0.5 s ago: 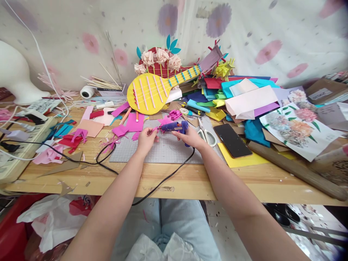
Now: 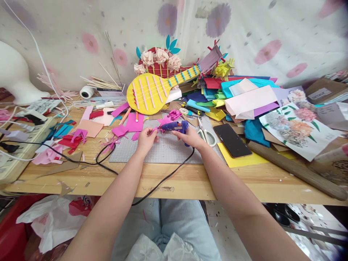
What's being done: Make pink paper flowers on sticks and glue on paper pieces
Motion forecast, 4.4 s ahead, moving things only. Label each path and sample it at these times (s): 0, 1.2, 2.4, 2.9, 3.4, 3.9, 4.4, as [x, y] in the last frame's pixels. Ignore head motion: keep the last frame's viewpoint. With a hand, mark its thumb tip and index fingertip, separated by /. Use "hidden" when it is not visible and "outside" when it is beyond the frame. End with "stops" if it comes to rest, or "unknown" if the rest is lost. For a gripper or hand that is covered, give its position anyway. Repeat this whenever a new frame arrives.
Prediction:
blue hot glue gun: [177, 127] [193, 116] stops
left hand: [159, 129]/[157, 131] [164, 120]/[167, 120] [156, 133]/[166, 116] [154, 132]/[163, 115] [157, 132]/[167, 114] [157, 132]/[168, 115] [167, 132]/[155, 113]
right hand: [172, 132]/[177, 136] [189, 116]/[187, 124] stops

